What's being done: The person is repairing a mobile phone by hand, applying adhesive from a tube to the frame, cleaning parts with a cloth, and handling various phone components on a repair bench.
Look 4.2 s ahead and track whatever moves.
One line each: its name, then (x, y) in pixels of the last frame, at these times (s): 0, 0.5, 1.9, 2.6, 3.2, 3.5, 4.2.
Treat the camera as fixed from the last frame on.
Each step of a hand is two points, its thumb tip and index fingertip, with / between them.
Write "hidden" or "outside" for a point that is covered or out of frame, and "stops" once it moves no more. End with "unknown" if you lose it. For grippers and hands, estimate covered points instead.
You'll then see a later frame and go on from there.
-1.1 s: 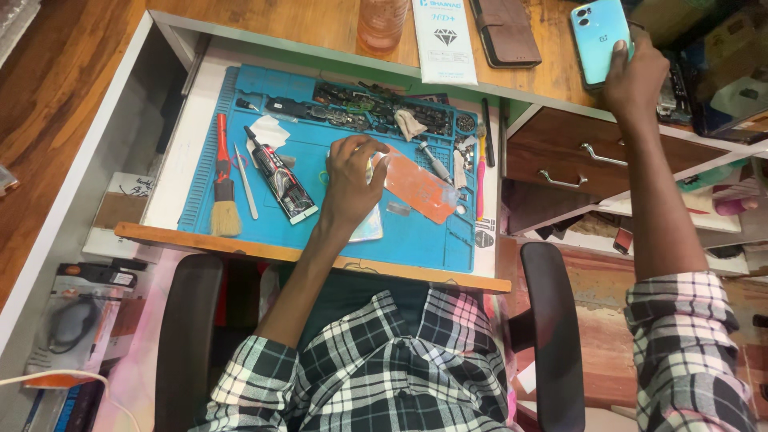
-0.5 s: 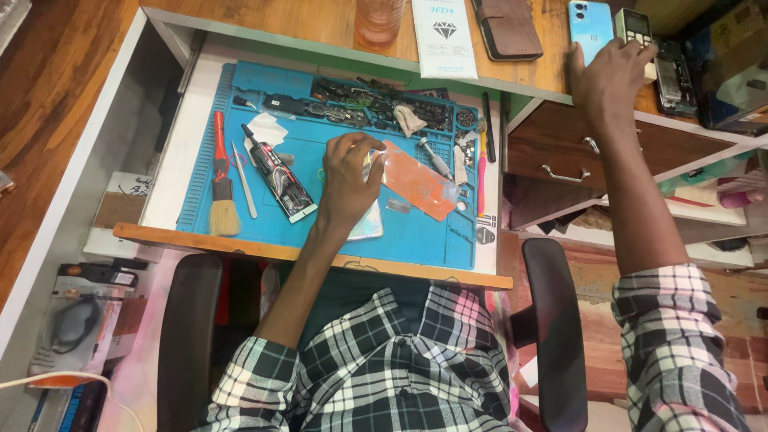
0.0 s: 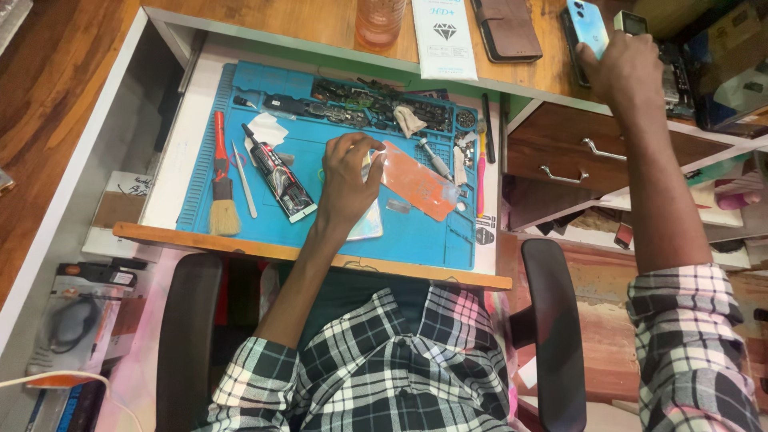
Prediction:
light blue phone back cover: (592, 34) (618, 22) (640, 31) (655, 31) (588, 34) (576, 31) (585, 29)
left hand: (382, 158)/(381, 147) (382, 159)/(381, 149) (382, 160)/(381, 151) (382, 159)/(380, 149) (381, 160)/(380, 149) (381, 161)/(379, 149) (500, 107)/(503, 86)
right hand: (579, 48)/(615, 53) (634, 21)/(629, 50) (657, 22)/(647, 38) (689, 17)/(652, 29) (635, 62)/(616, 32) (622, 66)/(602, 28) (620, 27)/(604, 27)

